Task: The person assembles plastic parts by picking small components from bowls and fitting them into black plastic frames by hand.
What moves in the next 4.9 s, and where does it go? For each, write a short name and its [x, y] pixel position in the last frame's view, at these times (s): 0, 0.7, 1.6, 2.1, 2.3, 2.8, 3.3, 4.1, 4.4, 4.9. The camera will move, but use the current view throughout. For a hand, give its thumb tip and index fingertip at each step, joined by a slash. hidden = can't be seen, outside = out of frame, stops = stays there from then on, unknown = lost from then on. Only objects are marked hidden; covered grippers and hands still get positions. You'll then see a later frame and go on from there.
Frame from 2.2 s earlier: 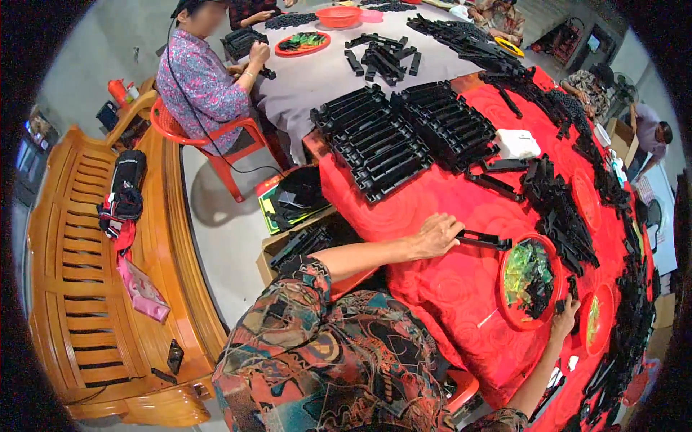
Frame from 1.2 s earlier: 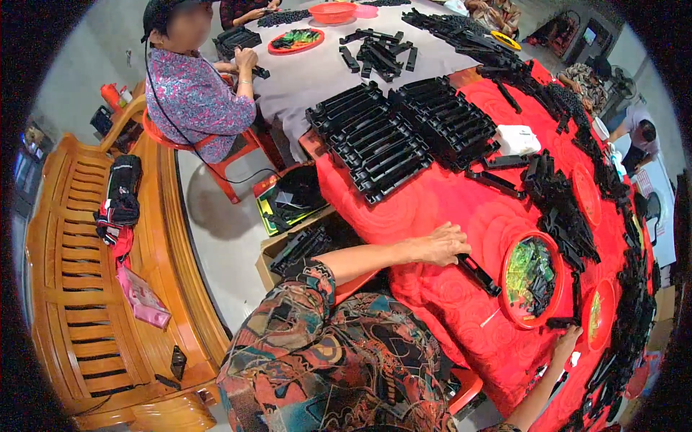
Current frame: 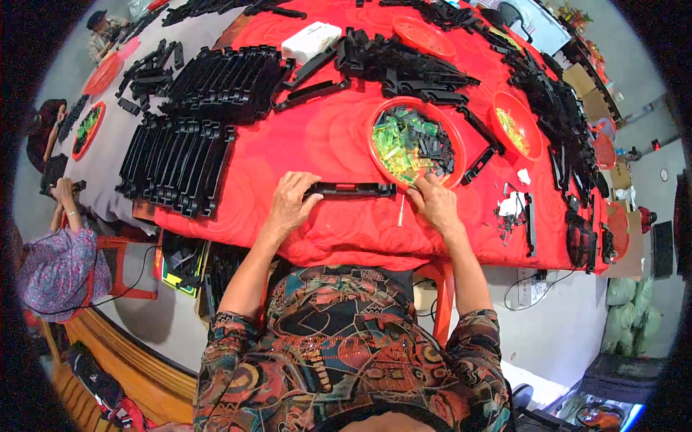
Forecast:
long black plastic frame: [346, 189] [349, 190] [347, 189] [347, 194] [343, 193] [344, 198] [348, 196] [351, 196] [355, 195] [357, 203]
thin metal tool: hidden hidden hidden [416, 172] [385, 195] [374, 205] [370, 204] [348, 208] [358, 207] [426, 157]
small translucent green piece: hidden hidden hidden [395, 179] [367, 201] [350, 200] hidden hidden hidden hidden
left hand: [319, 196]/[317, 179] [320, 200]/[318, 183] [322, 201]/[320, 184] [324, 212]/[321, 195] [334, 216]/[334, 200] [332, 211]/[336, 200] [336, 211]/[340, 199] [328, 213]/[337, 200] [331, 210]/[342, 198] [334, 215]/[342, 206]
right hand: [411, 192]/[419, 187] [437, 143]/[441, 141] [410, 158]/[414, 153] [403, 181]/[405, 176] [376, 196]/[376, 191] [361, 202]/[366, 201] [363, 201]/[368, 201] [352, 218]/[353, 199] [366, 214]/[365, 197] [433, 153]/[437, 151]

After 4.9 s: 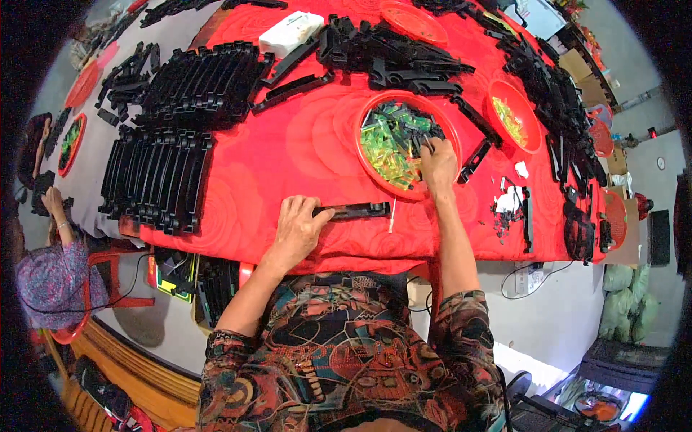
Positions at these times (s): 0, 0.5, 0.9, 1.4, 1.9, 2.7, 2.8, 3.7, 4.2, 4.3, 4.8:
long black plastic frame: [344, 212] [342, 212] [343, 211] [338, 214] [333, 216] [333, 216] [333, 216] [333, 217] [330, 213] stops
thin metal tool: [417, 152] [419, 146] [416, 143] [421, 154] [386, 211] [395, 242] [390, 239] [384, 198] [372, 199] stops
small flat black strip: hidden [424, 140] [421, 136] [413, 152] [357, 217] [363, 243] [359, 242] [342, 208] [339, 209] stops
left hand: [321, 221]/[329, 212] [322, 220]/[330, 210] [321, 221]/[331, 210] [332, 211]/[331, 201] [345, 216]/[346, 224] [350, 247]/[351, 247] [349, 250]/[348, 248] [316, 222]/[318, 210] stops
right hand: [425, 148]/[429, 145] [425, 146]/[429, 145] [423, 144]/[428, 141] [411, 162]/[411, 168] [369, 218]/[373, 212] [377, 242]/[380, 238] [374, 240]/[377, 239] [367, 204]/[371, 208] [354, 207]/[362, 211] stops

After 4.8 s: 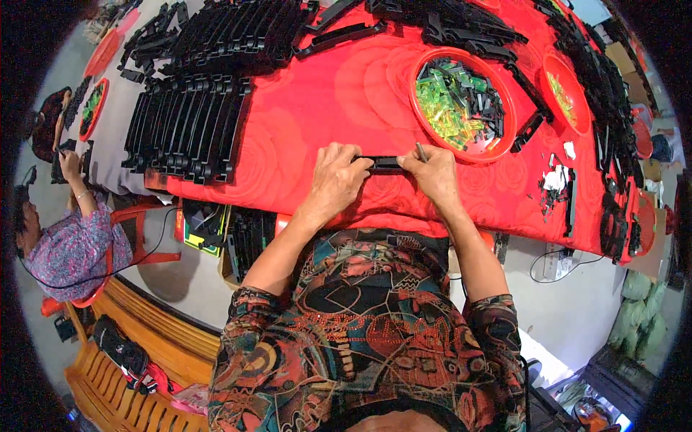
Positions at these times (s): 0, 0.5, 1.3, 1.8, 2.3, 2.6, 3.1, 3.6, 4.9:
thin metal tool: [421, 152] [413, 154] [404, 156] [409, 151] [414, 153] [410, 145] [405, 145] [392, 141] [399, 142]
left hand: [363, 174]/[369, 161] [363, 174]/[361, 167] [359, 171]/[372, 161] [365, 171]/[381, 161] [370, 172]/[383, 164] [368, 168]/[384, 161] [360, 164]/[377, 158] [359, 167]/[370, 159] [358, 170]/[356, 154]
right hand: [400, 159]/[409, 164] [400, 158]/[411, 161] [398, 157]/[410, 163] [399, 157]/[413, 158] [400, 155]/[415, 157] [399, 152]/[415, 152] [390, 152]/[407, 149] [388, 154]/[400, 151] [386, 157]/[405, 153]

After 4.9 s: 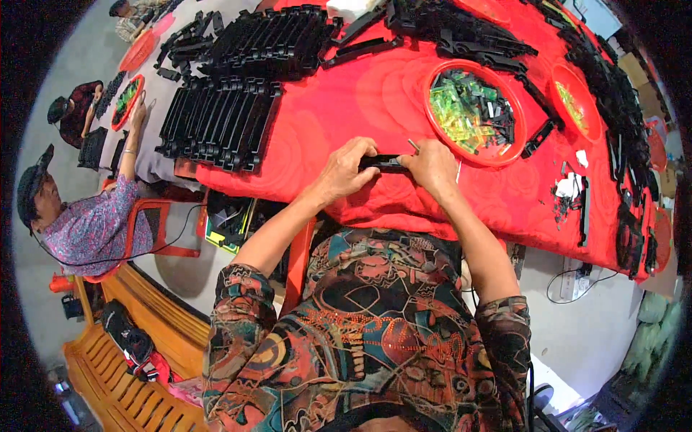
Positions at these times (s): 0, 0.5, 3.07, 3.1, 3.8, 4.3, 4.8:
long black plastic frame: [386, 162] [388, 163] [399, 167] [398, 167] [400, 171] stops
thin metal tool: [414, 146] [418, 148] [418, 157] [417, 157] [407, 169] [404, 169] [401, 172]
left hand: [375, 170]/[373, 155] [375, 162]/[374, 152] [395, 162]/[386, 156] [395, 164]/[386, 158] [390, 174]/[384, 165] [387, 174]/[382, 167] [383, 175]/[381, 166]
right hand: [401, 159]/[420, 157] [405, 160]/[421, 160] [410, 158]/[422, 160] [409, 159]/[421, 162] [404, 168]/[415, 172] [406, 170]/[414, 170] [402, 174]/[412, 174]

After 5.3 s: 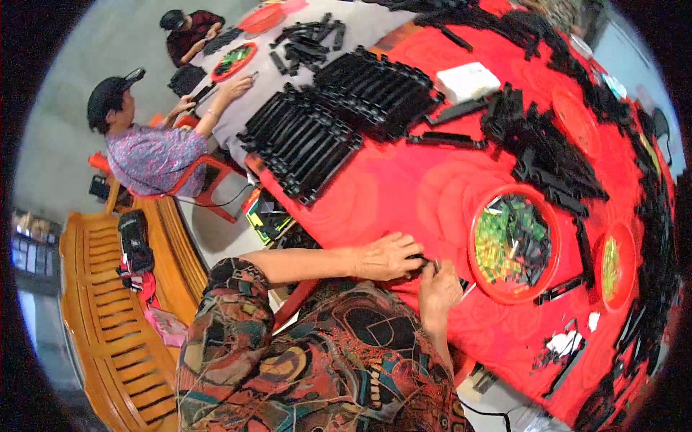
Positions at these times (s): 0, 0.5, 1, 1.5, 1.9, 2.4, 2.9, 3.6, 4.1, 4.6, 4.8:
thin metal tool: [436, 266] [440, 267] [445, 275] [452, 276] [456, 279] [448, 283] [428, 285] [418, 281] [456, 302] [431, 272] [424, 262]
left hand: [408, 274]/[416, 262] [405, 263]/[425, 262] [408, 265]/[422, 262] [405, 266]/[420, 264] [408, 268]/[421, 265] [410, 272]/[419, 266] [407, 268]/[421, 263] [402, 263]/[416, 260] stops
right hand: [431, 263]/[438, 272] [435, 264]/[444, 272] [437, 274]/[443, 271] [443, 274]/[439, 273] [444, 277]/[441, 273] [440, 281]/[441, 277] [425, 284]/[430, 264] [417, 287]/[428, 265] [450, 290]/[450, 281] [458, 262]/[454, 246] [448, 256]/[442, 242]

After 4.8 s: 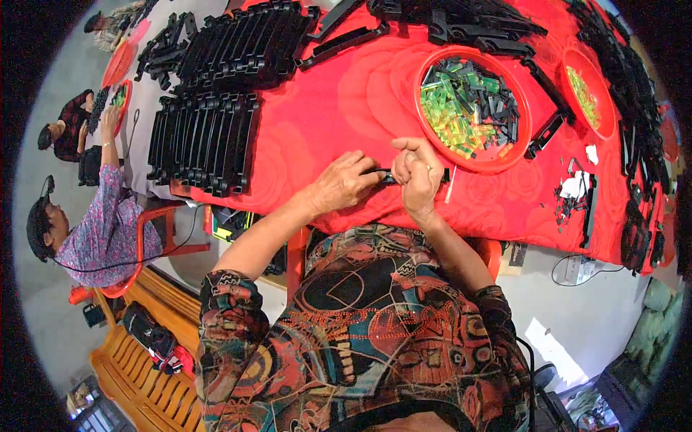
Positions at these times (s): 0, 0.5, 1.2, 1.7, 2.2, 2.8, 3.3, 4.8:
thin metal tool: [389, 173] [442, 147] [498, 122] [491, 120] [477, 118] [475, 125] [488, 128] [427, 181]
left hand: [370, 188]/[379, 177] [369, 188]/[381, 177] [384, 183]/[385, 173] stops
right hand: [411, 154]/[396, 143] [390, 159]/[376, 156] [506, 122]/[506, 114] [497, 124]/[500, 115] [481, 133]/[482, 133] [483, 141]/[485, 143] [487, 128]/[490, 126] [423, 181]/[414, 170]

